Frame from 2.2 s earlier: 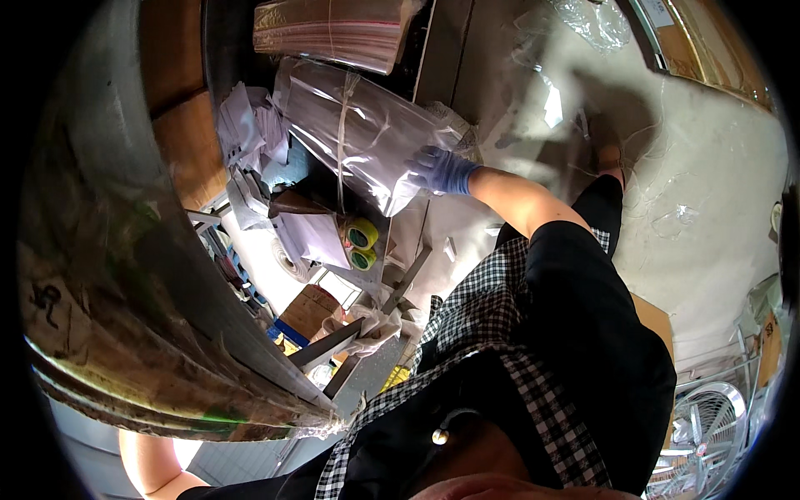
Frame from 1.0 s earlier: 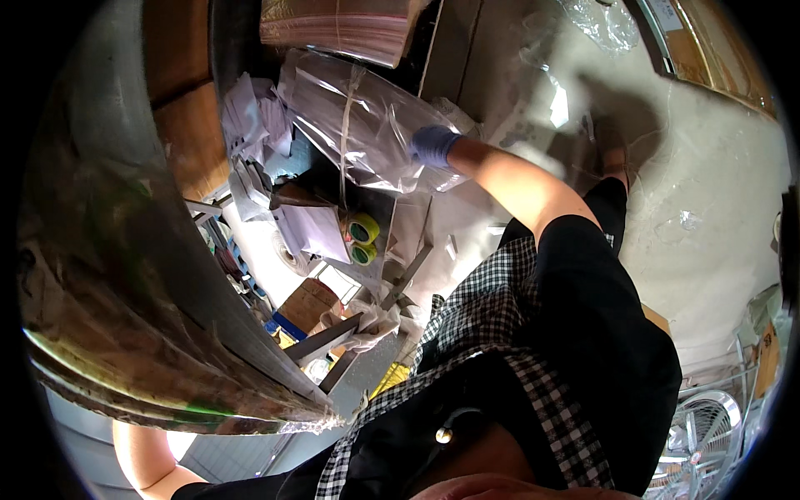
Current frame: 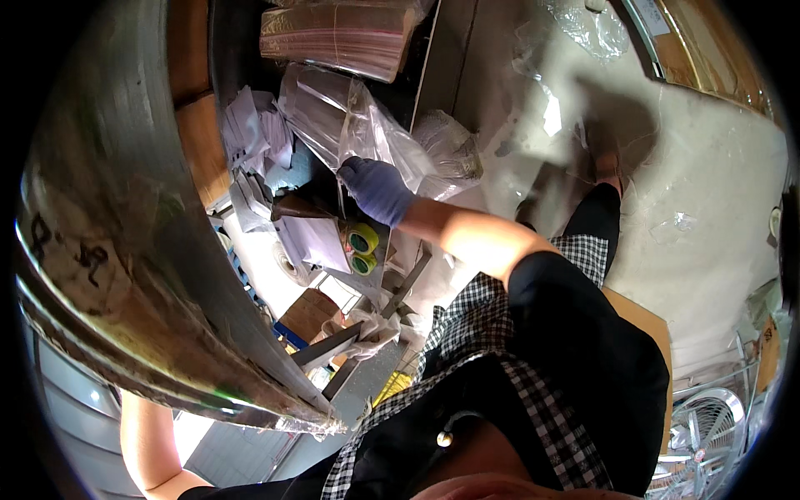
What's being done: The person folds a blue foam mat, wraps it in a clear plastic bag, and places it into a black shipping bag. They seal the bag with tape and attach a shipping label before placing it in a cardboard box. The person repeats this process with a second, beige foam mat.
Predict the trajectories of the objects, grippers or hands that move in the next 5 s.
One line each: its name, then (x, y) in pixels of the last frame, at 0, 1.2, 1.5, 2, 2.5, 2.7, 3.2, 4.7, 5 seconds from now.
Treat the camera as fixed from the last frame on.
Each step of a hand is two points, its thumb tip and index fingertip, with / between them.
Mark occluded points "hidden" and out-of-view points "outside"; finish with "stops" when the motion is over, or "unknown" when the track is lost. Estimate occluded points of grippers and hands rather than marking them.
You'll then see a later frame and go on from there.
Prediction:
blue foam mat: hidden (41, 194) (40, 189) (74, 204) (85, 246) (101, 274) (122, 223) stops
clear plastic bag: (362, 135) (376, 141) (380, 153) (468, 207) hidden hidden hidden (126, 161) (124, 151)
right hand: (354, 182)/(351, 172) (430, 191)/(429, 189) (420, 227)/(417, 226) (650, 233)/(641, 235) unknown

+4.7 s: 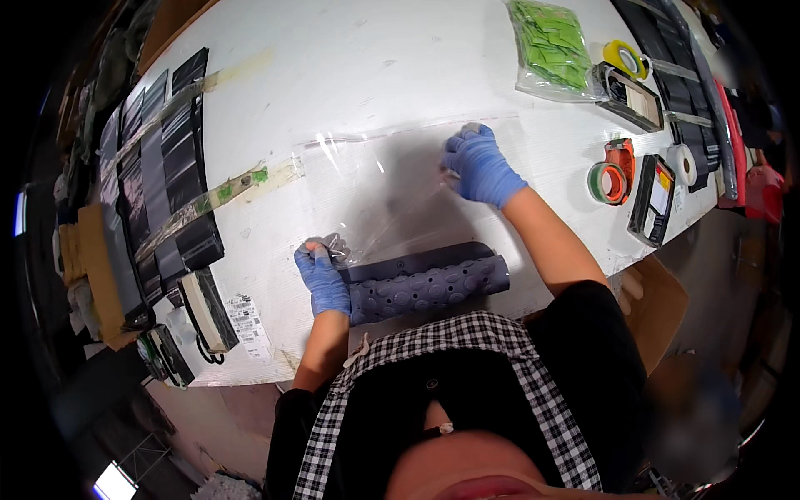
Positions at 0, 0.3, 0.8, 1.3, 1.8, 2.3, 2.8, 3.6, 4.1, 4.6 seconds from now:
blue foam mat: (425, 285) (425, 285) (425, 285) (407, 301) (416, 300) stops
clear plastic bag: (394, 194) (405, 196) (408, 195) (416, 180) (431, 192) (422, 180) (428, 175) (406, 202) (402, 228) (401, 231)
left hand: (320, 247)/(316, 243) (321, 247)/(318, 244) (322, 248)/(319, 245) (302, 218)/(283, 209) (362, 225)/(372, 211) (343, 237)/(358, 216) (354, 229)/(355, 219) (314, 254)/(320, 248) (324, 276)/(290, 249) (309, 268)/(286, 242)
right hand: (448, 184)/(443, 160) (418, 155)/(422, 134) (428, 197)/(425, 157) (445, 321)/(438, 296) (483, 260)/(490, 233) (510, 182)/(528, 128) (511, 135)/(516, 129) (503, 226)/(507, 224) (510, 264)/(499, 252) (521, 267)/(507, 248)

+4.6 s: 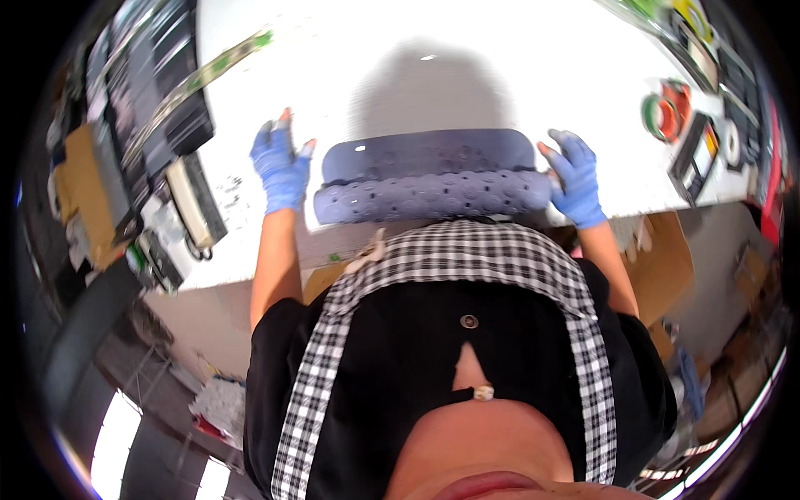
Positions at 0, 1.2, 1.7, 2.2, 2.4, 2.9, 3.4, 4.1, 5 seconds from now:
blue foam mat: (431, 187) (426, 115) (420, 60) outside (409, 6) (433, 161) (436, 164) (439, 148) (400, 55)
clear plastic bag: (422, 106) (425, 101) (420, 47) outside (410, 7) (438, 153) (437, 160) (439, 141) (396, 55)
left hand: (311, 142)/(287, 112) (409, 142)/(395, 86) (403, 91)/(392, 38) (399, 4)/outside (407, 28)/outside (428, 183)/(420, 122) (431, 187)/(425, 128) (432, 177)/(419, 121) (198, 118)/(187, 109)
right hand: (555, 169)/(543, 143) (442, 103)/(461, 76) (428, 28)/(443, 4) outside (432, 15)/outside (444, 138)/(447, 102) (440, 79)/(450, 79) (625, 227)/(642, 221) (489, 82)/(481, 22)

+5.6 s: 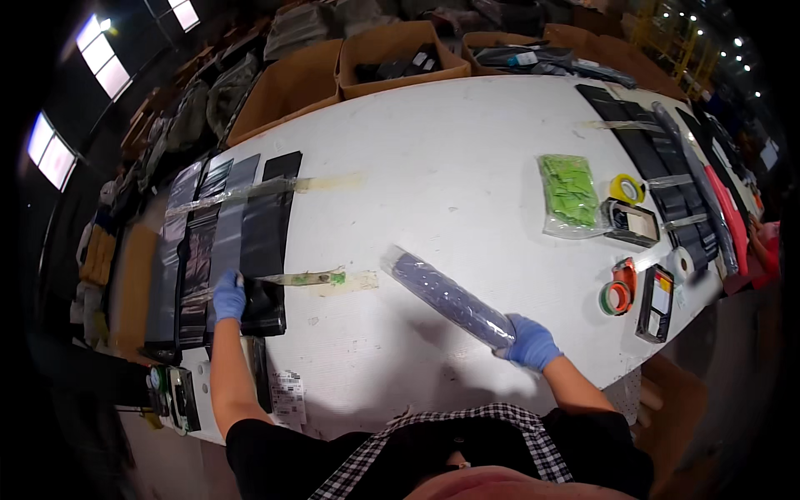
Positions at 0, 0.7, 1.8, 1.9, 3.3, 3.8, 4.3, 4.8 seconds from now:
blue foam mat: (455, 301) (548, 370) (479, 358) (479, 358) (465, 363) (487, 363) (490, 371) (493, 371)
clear plastic bag: (450, 297) (546, 359) (479, 366) (479, 366) (473, 380) (495, 379) (493, 386) (499, 386)
black shipping bag: (231, 244) (476, 273) (462, 233) (468, 233) (453, 278) (470, 283) (465, 284) (460, 289)
small white packet: hidden hidden hidden hidden (638, 316) (581, 345) (486, 350) hidden
left hand: (240, 275)/(235, 275) (466, 330)/(463, 321) (458, 307)/(441, 283) (460, 308)/(443, 283) (469, 343)/(439, 337) (458, 344)/(461, 325) (480, 345)/(479, 340) (470, 364)/(457, 359)
right hand: (496, 351)/(505, 323) (549, 446)/(562, 414) (499, 328)/(519, 305) (501, 315)/(520, 294) (641, 322)/(642, 321) (585, 347)/(583, 341) (488, 360)/(496, 341) (517, 416)/(518, 404)

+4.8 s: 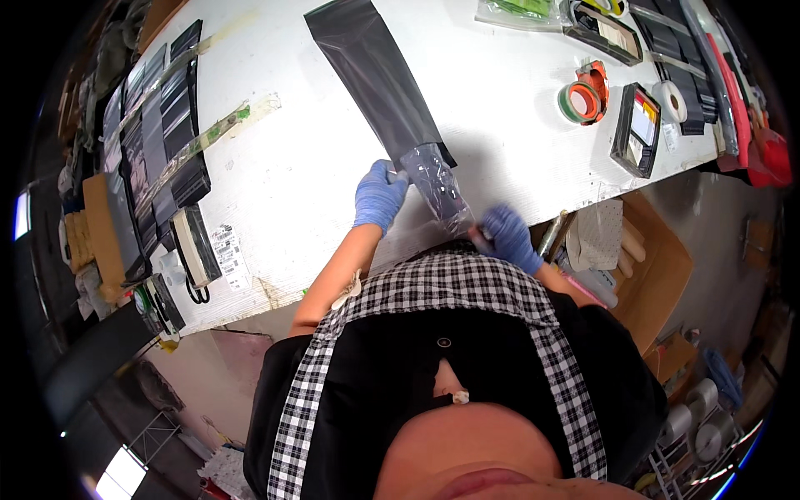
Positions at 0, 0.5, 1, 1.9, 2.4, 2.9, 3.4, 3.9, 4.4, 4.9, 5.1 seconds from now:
black shipping bag: (378, 85) (341, 112) (350, 168) (348, 171) (360, 195) (364, 211) (354, 207) (351, 215) stops
white shipping label: (231, 259) (231, 259) (231, 259) (231, 259) (231, 259) (231, 259) (231, 259) (229, 248) (349, 272) (421, 263) (428, 255)
left hand: (403, 172)/(389, 167) (369, 206)/(366, 209) (359, 253)/(358, 248) (340, 223)/(346, 222) (359, 250)/(360, 247) (391, 263)/(385, 251) (369, 246)/(370, 243) (244, 256)/(238, 256) (326, 257)/(328, 250) (381, 246)/(378, 242) (382, 248)/(383, 249)
right hand: (466, 237)/(468, 221) (394, 194)/(401, 191) (415, 232)/(416, 215) (432, 222)/(421, 216) (414, 238)/(421, 240) (430, 242)/(414, 242) (421, 236)/(415, 226) (444, 211)/(443, 209) (356, 253)/(352, 227) (401, 235)/(399, 210) (414, 227)/(415, 207)

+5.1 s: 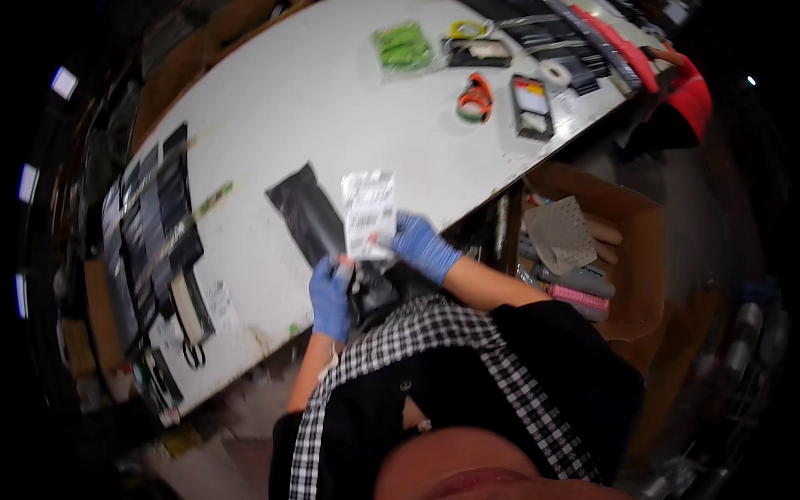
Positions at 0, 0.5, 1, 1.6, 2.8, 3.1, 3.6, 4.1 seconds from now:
black shipping bag: (322, 231) (322, 231) (322, 231) (322, 231) (322, 231) (315, 235) (338, 250) (327, 268)
white shipping label: (369, 215) (364, 214) (350, 249) (313, 261) (316, 229) (314, 223) (328, 235) (323, 248)
orange tape dispenser: (474, 99) (474, 99) (474, 99) (474, 99) (474, 99) (474, 99) (474, 99) (449, 152)
left hand: (346, 260)/(350, 266) (349, 263)/(349, 261) (350, 271)/(349, 269) (347, 274)/(344, 270) (285, 334)/(273, 320) (335, 244)/(307, 223) (366, 317)/(342, 311) (306, 341)/(307, 343)
right hand: (371, 238)/(370, 227) (374, 234)/(369, 222) (359, 261)/(356, 237) (349, 274)/(348, 267) (358, 216)/(350, 216) (345, 227)/(332, 208) (432, 193)/(436, 173) (462, 161)/(463, 151)

